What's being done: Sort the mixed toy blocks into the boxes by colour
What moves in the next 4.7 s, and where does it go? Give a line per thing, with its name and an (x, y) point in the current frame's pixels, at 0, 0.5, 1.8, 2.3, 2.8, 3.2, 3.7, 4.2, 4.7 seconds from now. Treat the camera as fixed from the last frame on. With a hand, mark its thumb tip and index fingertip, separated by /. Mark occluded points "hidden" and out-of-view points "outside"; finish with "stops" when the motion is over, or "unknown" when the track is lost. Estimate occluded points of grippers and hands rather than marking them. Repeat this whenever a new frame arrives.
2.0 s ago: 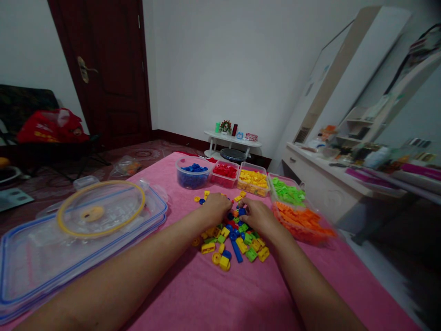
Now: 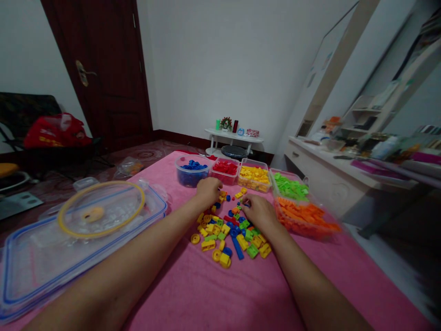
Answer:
small blue block: hidden (240, 205) (231, 196) hidden hidden hidden hidden hidden hidden
handful of small blue blocks: hidden hidden hidden hidden hidden (229, 196) (233, 210) (235, 198) hidden
small blue peg block: hidden hidden hidden hidden hidden hidden (245, 212) (246, 191) hidden
left hand: (219, 190)/(221, 187) (221, 204)/(220, 201) (237, 187)/(240, 191) (207, 156)/(205, 158) (232, 197)/(232, 196) (232, 199)/(232, 196) (235, 219)/(240, 213) (239, 186)/(244, 196) (216, 194)/(213, 193)
right hand: (246, 206)/(243, 201) (239, 205)/(234, 200) (243, 189)/(240, 183) (248, 187)/(245, 184) (255, 211)/(249, 209) (254, 213)/(249, 211) (248, 216)/(242, 212) (243, 195)/(240, 189) (259, 221)/(252, 218)

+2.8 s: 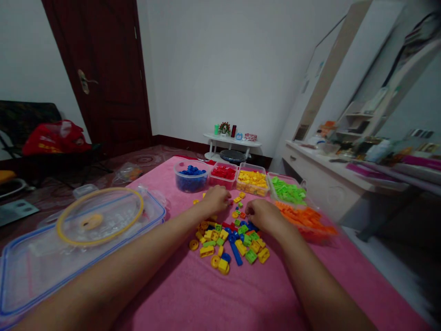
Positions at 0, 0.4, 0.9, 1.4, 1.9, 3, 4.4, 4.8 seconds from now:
handful of small blue blocks: hidden (228, 201) (232, 215) (233, 203) hidden (232, 205) hidden hidden
small blue peg block: hidden hidden (243, 217) (243, 195) hidden hidden hidden hidden
small round blue block: hidden hidden hidden (249, 224) (249, 224) (237, 194) hidden hidden
left hand: (231, 202)/(230, 201) (230, 204)/(230, 201) (233, 224)/(239, 218) (237, 191)/(242, 201) (214, 199)/(212, 198) (236, 190)/(240, 197) (221, 205)/(220, 200) (221, 208)/(222, 205)
right hand: (253, 216)/(247, 214) (252, 218)/(247, 216) (246, 221)/(241, 216) (241, 200)/(238, 194) (257, 226)/(250, 222) (240, 196)/(235, 194) (238, 216)/(228, 213) (239, 211)/(234, 206)

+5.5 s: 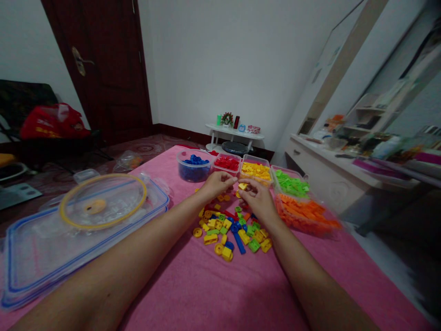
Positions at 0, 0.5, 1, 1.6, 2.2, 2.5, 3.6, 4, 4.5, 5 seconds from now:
small yellow block: (243, 187) (251, 177) hidden hidden hidden hidden hidden hidden hidden hidden
small orange block: hidden (246, 205) (246, 205) (259, 212) hidden hidden hidden hidden hidden hidden
long red block: (231, 215) (231, 215) (231, 215) (231, 215) (231, 215) (231, 215) (231, 215) (231, 215) (231, 192) (231, 172)
left hand: (237, 179)/(235, 185) (227, 189)/(224, 190) (225, 189)/(224, 190) (225, 189)/(223, 190) (226, 189)/(223, 189) (227, 189)/(223, 190) (225, 190)/(224, 190) (225, 190)/(224, 190) (222, 189)/(223, 190) (219, 187)/(223, 188)
right hand: (239, 191)/(238, 182) (249, 179)/(248, 172) (254, 165)/(257, 158) (262, 213)/(255, 212) (251, 218)/(244, 216) (252, 214)/(245, 213) (309, 198)/(306, 196) (251, 210)/(243, 210) (237, 208)/(238, 211) (232, 174)/(230, 177)

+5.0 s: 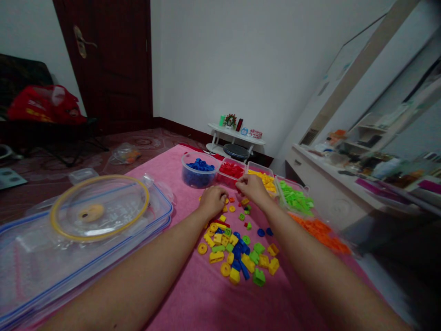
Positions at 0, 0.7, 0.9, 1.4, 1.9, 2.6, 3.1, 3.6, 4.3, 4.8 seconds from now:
tiny orange peg: (232, 200) (233, 201) (251, 195) hidden hidden hidden hidden hidden hidden hidden
left hand: (225, 196)/(227, 198) (224, 198)/(228, 199) (224, 198)/(228, 199) (225, 198)/(228, 199) (226, 197)/(228, 200) (218, 179)/(225, 188) (222, 181)/(226, 193) (224, 183)/(227, 193) (230, 186)/(231, 194) (223, 199)/(225, 200)
right hand: (239, 185)/(237, 187) (237, 204)/(231, 202) (258, 201)/(251, 199) (292, 208)/(288, 207) (247, 208)/(243, 207) (233, 225)/(223, 225) (264, 227)/(257, 221) (245, 243)/(233, 228) (251, 218)/(246, 211) (249, 232)/(243, 226)

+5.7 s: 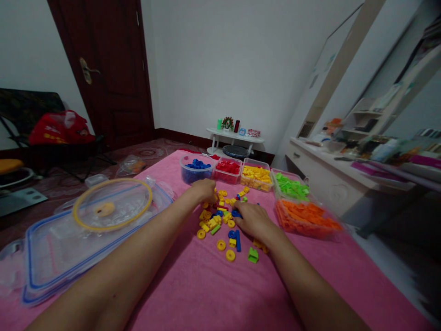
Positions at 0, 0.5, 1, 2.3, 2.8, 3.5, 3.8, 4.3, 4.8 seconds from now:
bunch of blue blocks: hidden (233, 186) (243, 189) hidden hidden hidden hidden hidden hidden
blue brick: (236, 213) (245, 187) (246, 188) hidden hidden hidden hidden hidden hidden
small blue connector blocks: hidden hidden hidden hidden hidden hidden (248, 204) (250, 187) (234, 185)
left hand: (215, 204)/(212, 199) (236, 180)/(236, 185) (246, 187)/(244, 190) unknown
right hand: (237, 217)/(235, 211) (245, 192)/(244, 186) (243, 194)/(239, 187) (255, 184)/(251, 179) (253, 190)/(248, 187) (251, 205)/(249, 203) (249, 206)/(248, 204) (250, 189)/(250, 187) (255, 186)/(251, 184)

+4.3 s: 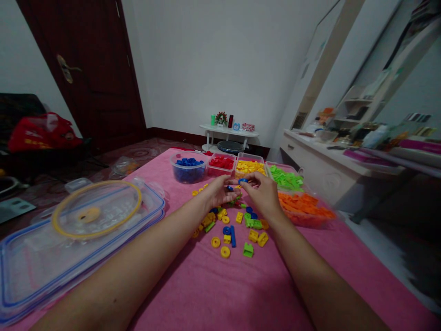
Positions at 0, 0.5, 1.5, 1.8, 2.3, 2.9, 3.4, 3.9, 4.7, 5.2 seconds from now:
long blue bar block: (233, 237) (233, 237) (233, 237) (233, 237) (234, 237) (235, 191) (227, 196) hidden hidden hidden
blue round disc block: (227, 231) (227, 231) (227, 231) (227, 231) (232, 231) (239, 189) (237, 264) (237, 264) (237, 264) hidden
small blue connector blocks: (243, 181) (227, 180) hidden hidden hidden hidden hidden hidden hidden hidden
left hand: (233, 178)/(239, 183) (235, 173)/(237, 173) (210, 209)/(212, 206) (210, 210)/(215, 208) (212, 212)/(221, 211) (232, 199)/(231, 198) (231, 186)/(237, 189) (200, 147)/(200, 147) (250, 230)/(254, 229) (256, 266)/(264, 253)
right hand: (243, 184)/(243, 181) (247, 180)/(244, 178) (239, 221)/(230, 221) (232, 243)/(220, 233) (240, 247)/(228, 237) (238, 195)/(235, 192) (233, 187)/(231, 180) (244, 182)/(240, 181) (253, 213)/(248, 208) (254, 210)/(248, 207)

